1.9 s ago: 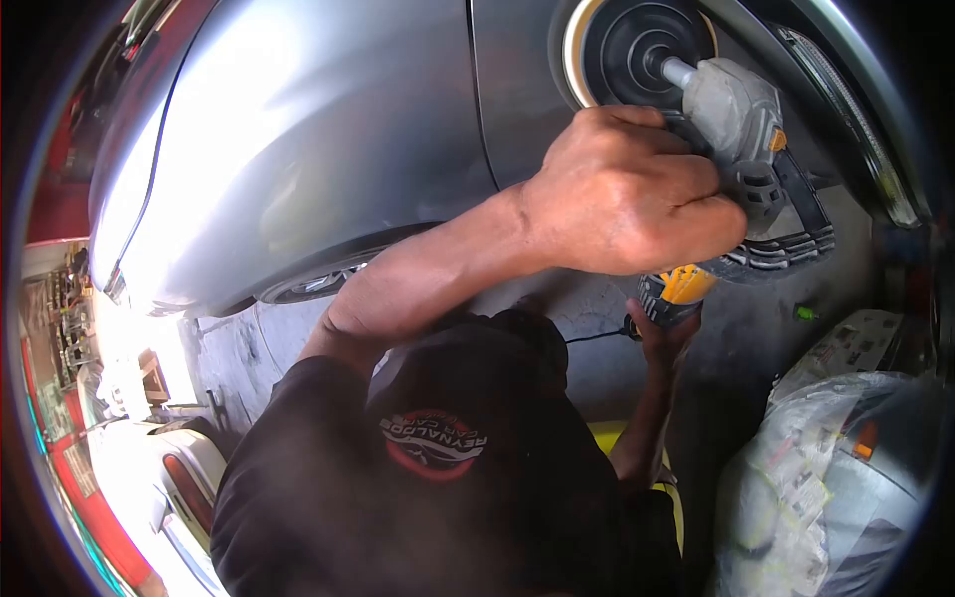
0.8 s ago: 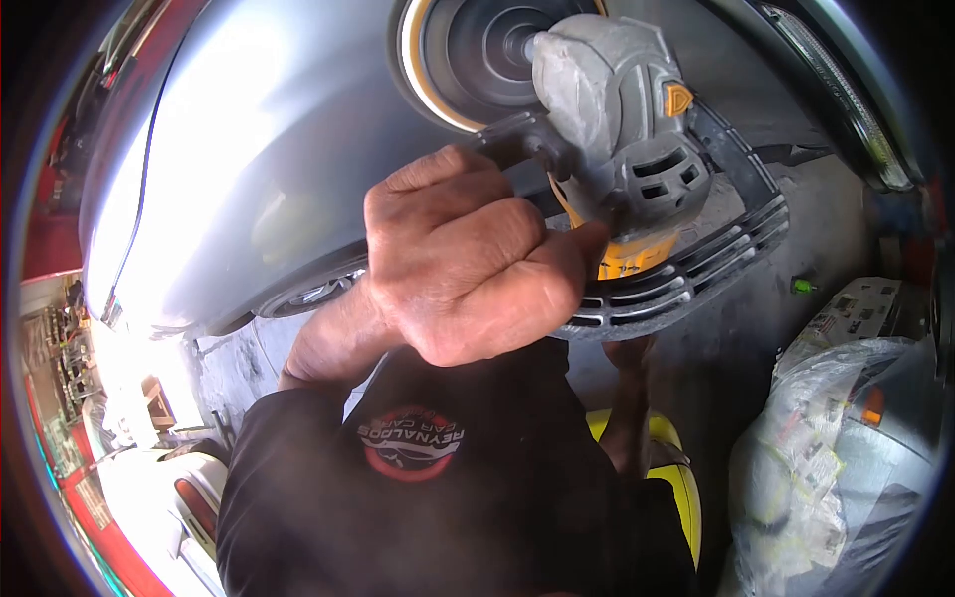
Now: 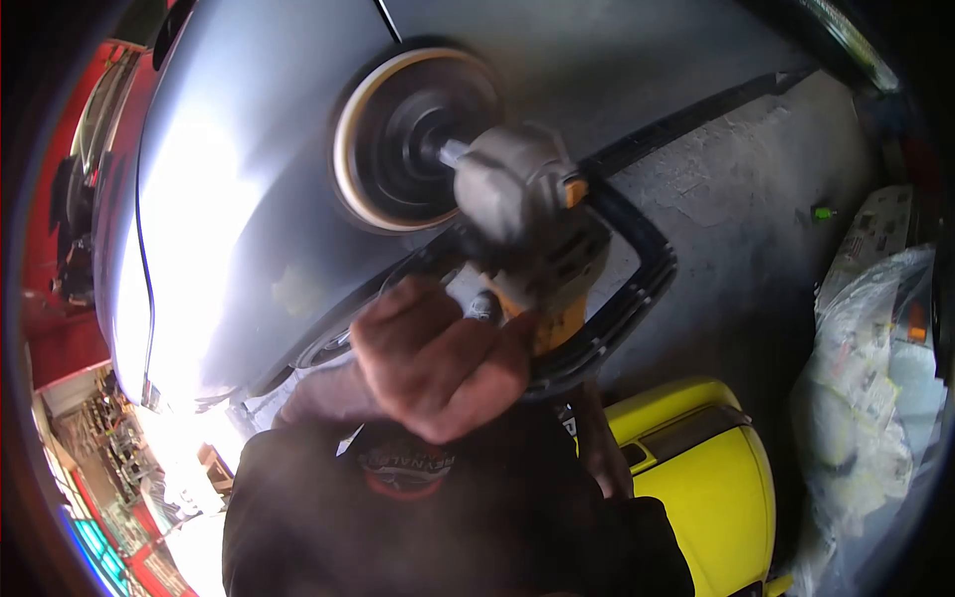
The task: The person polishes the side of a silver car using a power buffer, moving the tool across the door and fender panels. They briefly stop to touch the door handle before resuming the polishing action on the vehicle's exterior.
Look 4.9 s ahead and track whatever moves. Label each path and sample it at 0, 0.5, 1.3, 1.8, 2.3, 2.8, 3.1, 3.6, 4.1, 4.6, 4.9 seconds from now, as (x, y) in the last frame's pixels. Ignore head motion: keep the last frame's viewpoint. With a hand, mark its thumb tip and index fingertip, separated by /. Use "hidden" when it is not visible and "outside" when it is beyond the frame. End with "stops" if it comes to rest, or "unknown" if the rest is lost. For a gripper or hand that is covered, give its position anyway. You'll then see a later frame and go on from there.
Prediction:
yellow and gray power buffer: (530, 224) (667, 133) (537, 252) (635, 179) (577, 242) (714, 196) (687, 178) (676, 155) (720, 148) (586, 178) (732, 153)
left hand: (501, 316)/(502, 334) (672, 207)/(689, 202) (542, 355)/(557, 346) (649, 254)/(656, 251) (612, 313)/(627, 309) (752, 176)/(766, 172) (726, 206)/(731, 207) (718, 202)/(730, 196) (730, 168)/(764, 155) (631, 247)/(653, 245) (749, 165)/(776, 157)
right hand: (529, 362)/(560, 317) (569, 308)/(587, 284) (506, 380)/(532, 340) (549, 341)/(565, 311) (526, 369)/(549, 329) (638, 271)/(650, 248) (597, 301)/(625, 265) (607, 295)/(636, 251) (630, 265)/(660, 234) (573, 324)/(608, 265) (637, 260)/(667, 229)

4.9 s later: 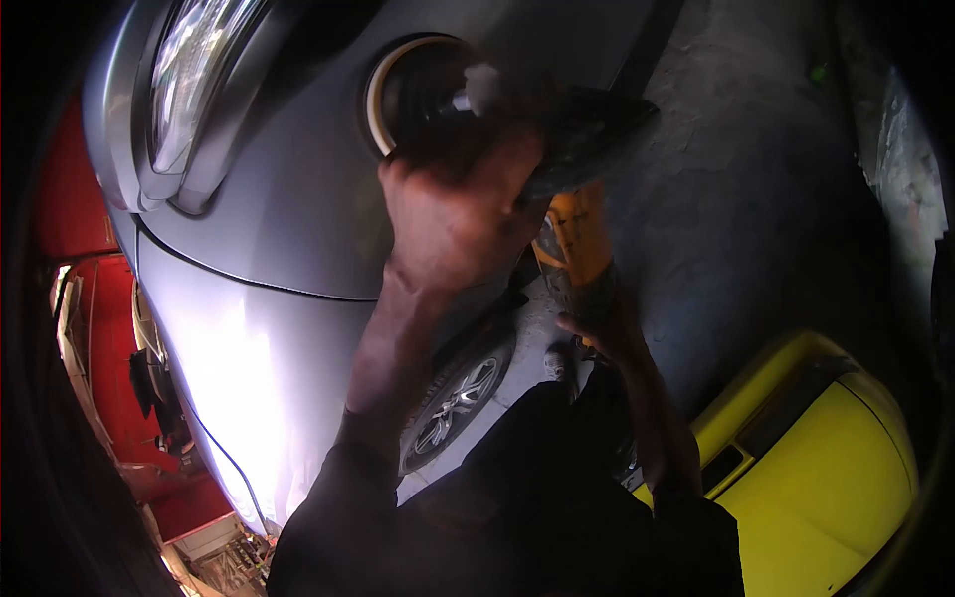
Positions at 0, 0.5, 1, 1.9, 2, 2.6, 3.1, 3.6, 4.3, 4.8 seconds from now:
yellow and gray power buffer: (560, 149) (586, 199) (398, 339) (532, 229) (511, 273) (543, 250) (473, 375) (542, 313) (581, 291) (575, 314)
left hand: (523, 181)/(528, 148) (566, 160)/(573, 140) (377, 395)/(371, 387) (550, 275)/(541, 268) (535, 328)/(525, 323) (570, 307)/(574, 295) (495, 425)/(491, 421) (567, 331)/(568, 323) (607, 257)/(604, 252) unknown
right hand: (560, 316)/(586, 261) (563, 315)/(578, 278) (450, 448)/(461, 405) (544, 372)/(561, 325) (535, 401)/(546, 353) (542, 386)/(553, 352) (498, 463)/(491, 424) (531, 417)/(534, 390) (561, 343)/(558, 336) unknown

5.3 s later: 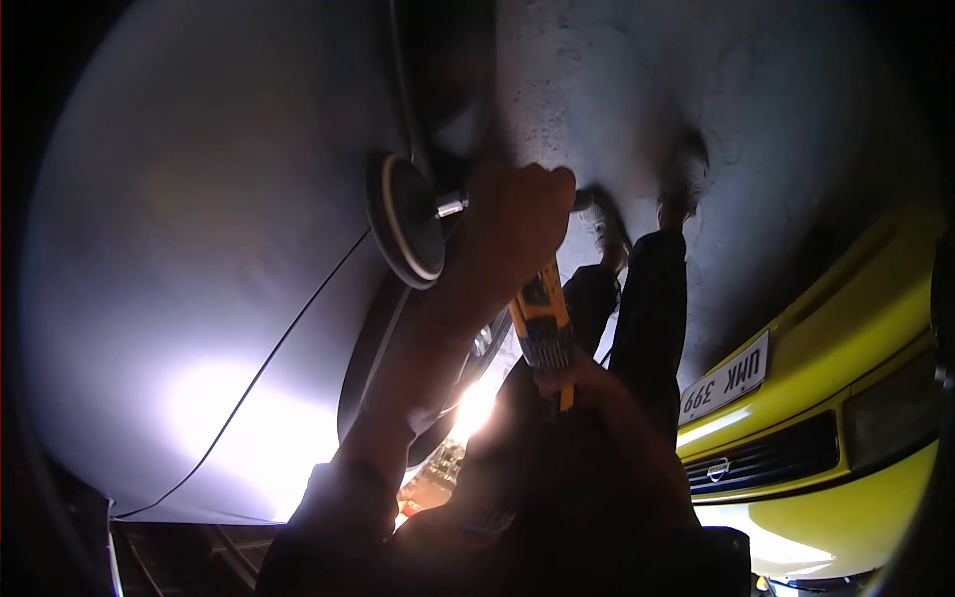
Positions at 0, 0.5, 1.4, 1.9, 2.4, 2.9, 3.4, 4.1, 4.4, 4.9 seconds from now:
yellow and gray power buffer: (537, 291) (534, 225) (436, 112) (462, 209) (393, 88) (437, 252) (369, 138) (345, 214) (332, 224) (384, 386)
left hand: (551, 197)/(549, 195) (550, 139)/(544, 139) (483, 131)/(472, 121) (467, 275)/(461, 265) (377, 177)/(358, 170) (426, 378)/(417, 376) (344, 326)/(341, 328) (323, 475)/(303, 486) (323, 463)/(307, 466) (387, 539)/(373, 546)
right hand: (544, 380)/(538, 356) (549, 344)/(543, 317) (543, 330)/(543, 295) (543, 373)/(547, 330) (535, 302)/(542, 251) (536, 393)/(541, 331) (529, 333)/(534, 275) (524, 376)/(527, 306) (518, 381)/(518, 313) (522, 435)/(510, 390)

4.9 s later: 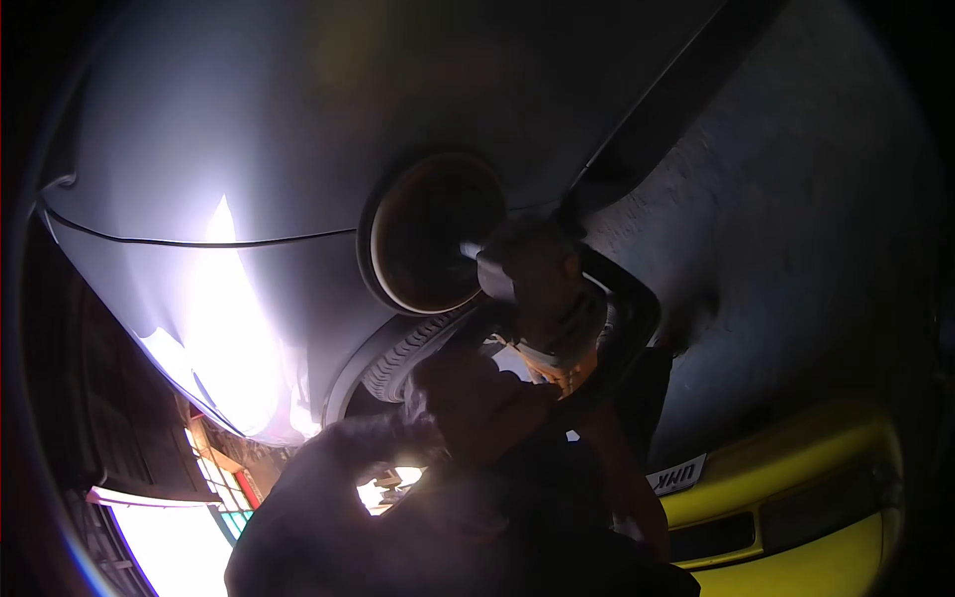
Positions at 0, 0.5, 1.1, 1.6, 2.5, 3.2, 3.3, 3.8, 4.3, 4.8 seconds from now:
yellow and gray power buffer: (540, 291) (563, 263) (496, 200) (393, 137) (138, 128) (138, 133) (126, 93) (117, 104) (156, 42) hidden
left hand: (554, 380)/(553, 376) (540, 349)/(541, 342) (403, 332)/(401, 321) (244, 316)/(222, 305) (92, 324)/(59, 329) (99, 332)/(77, 317) (69, 345)/(64, 295) (57, 378)/(55, 290) unknown
right hand: (551, 410)/(572, 365) (585, 392)/(605, 356) (530, 347)/(570, 286) (535, 332)/(577, 242) (434, 204)/(450, 29) (415, 189)/(413, 10) (416, 166)/outside (425, 183)/outside (464, 192)/(503, 10) (602, 161)/(639, 85)

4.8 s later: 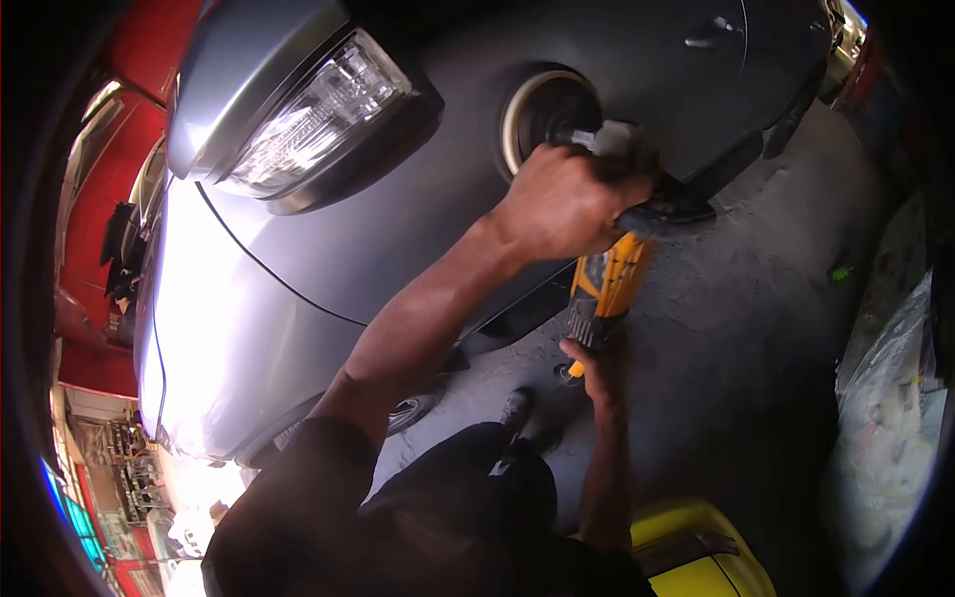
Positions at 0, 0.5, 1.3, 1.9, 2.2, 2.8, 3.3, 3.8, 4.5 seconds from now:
yellow and gray power buffer: (615, 224) (489, 305) (658, 171) (727, 149) (732, 157) (749, 113) (741, 113) (764, 141) (641, 200)
left hand: (600, 223)/(626, 196) (474, 347)/(475, 346) (670, 189)/(693, 167) (739, 134)/(753, 123) (754, 141)/(764, 130) (765, 105)/(778, 94) (772, 110)/(782, 103) (787, 127)/(792, 121) (681, 215)/(686, 203)
right hand: (562, 347)/(580, 320) (494, 422)/(521, 381) (605, 335)/(620, 312) (677, 274)/(686, 256) (692, 283)/(695, 258) (719, 234)/(726, 204) (717, 242)/(722, 210) (734, 245)/(736, 232) (670, 326)/(675, 281)

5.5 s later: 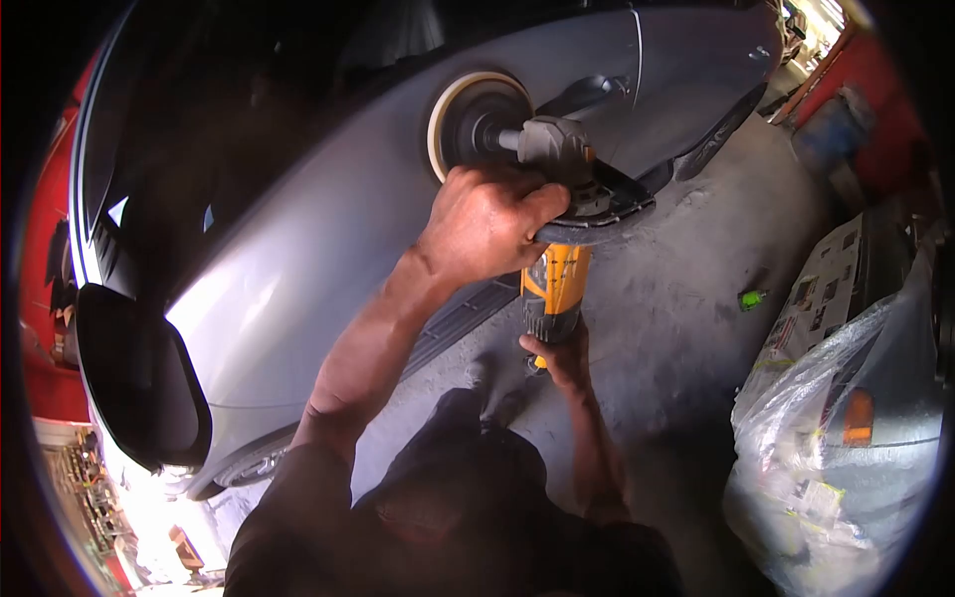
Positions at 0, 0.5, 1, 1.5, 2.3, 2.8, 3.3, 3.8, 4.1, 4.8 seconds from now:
yellow and gray power buffer: (564, 201) (562, 178) (636, 131) (561, 184) (694, 111) (714, 148) (745, 184) (744, 207) (745, 215) (771, 221)
left hand: (524, 232)/(538, 213) (552, 197)/(566, 190) (655, 73)/(656, 63) (567, 200)/(587, 175) (689, 90)/(703, 75) (725, 119)/(733, 108) (756, 114)/(742, 106) (789, 158)/(787, 155) (778, 192)/(780, 192) (815, 205)/(820, 215)
right hand: (526, 339)/(545, 306) (512, 325)/(528, 298) (579, 235)/(590, 222) (536, 330)/(556, 283) (658, 229)/(670, 203) (670, 235)/(696, 217) (618, 287)/(636, 288) (604, 408)/(589, 406) (677, 302)/(664, 318) (685, 233)/(679, 245)

